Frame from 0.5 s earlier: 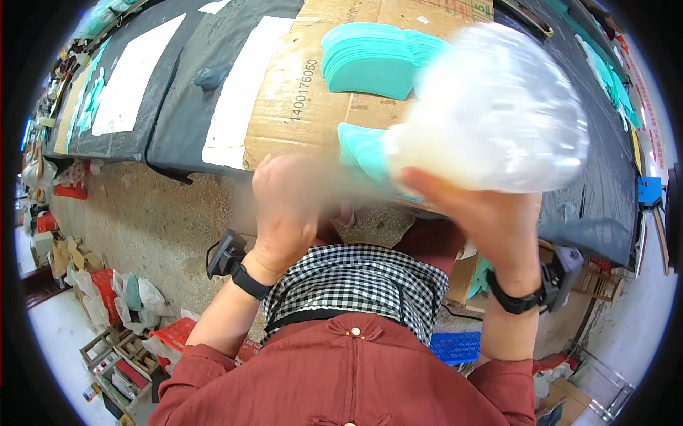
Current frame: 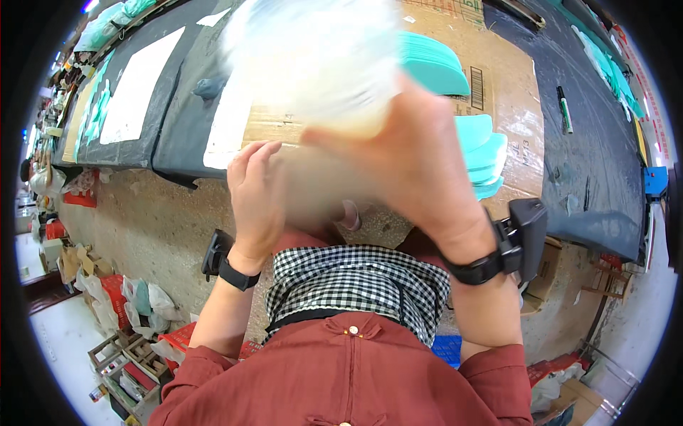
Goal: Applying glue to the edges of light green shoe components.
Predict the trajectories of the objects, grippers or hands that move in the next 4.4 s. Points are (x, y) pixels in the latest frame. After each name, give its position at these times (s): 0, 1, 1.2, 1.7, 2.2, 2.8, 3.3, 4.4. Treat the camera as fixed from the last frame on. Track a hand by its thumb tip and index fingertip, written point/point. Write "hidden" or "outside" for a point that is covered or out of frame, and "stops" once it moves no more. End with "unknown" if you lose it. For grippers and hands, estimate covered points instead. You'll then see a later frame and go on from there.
translucent plastic glue bottle: (317, 59) (584, 178) (581, 171) (558, 126) (518, 72) (572, 118) (489, 100) (437, 52)
left hand: (275, 170)/(274, 150) (451, 173)/(441, 113) (444, 183)/(458, 128) (398, 181)/(403, 147) (390, 193)/(393, 160) (384, 183)/(387, 149) (354, 178)/(351, 160) (336, 81)/(310, 55)
right hand: (337, 114)/(349, 82) (596, 176)/(596, 158) (575, 163)/(589, 149) (513, 131)/(526, 115) (488, 92)/(506, 75) (550, 114)/(554, 104) (421, 138)/(440, 110) (400, 86)/(413, 63)

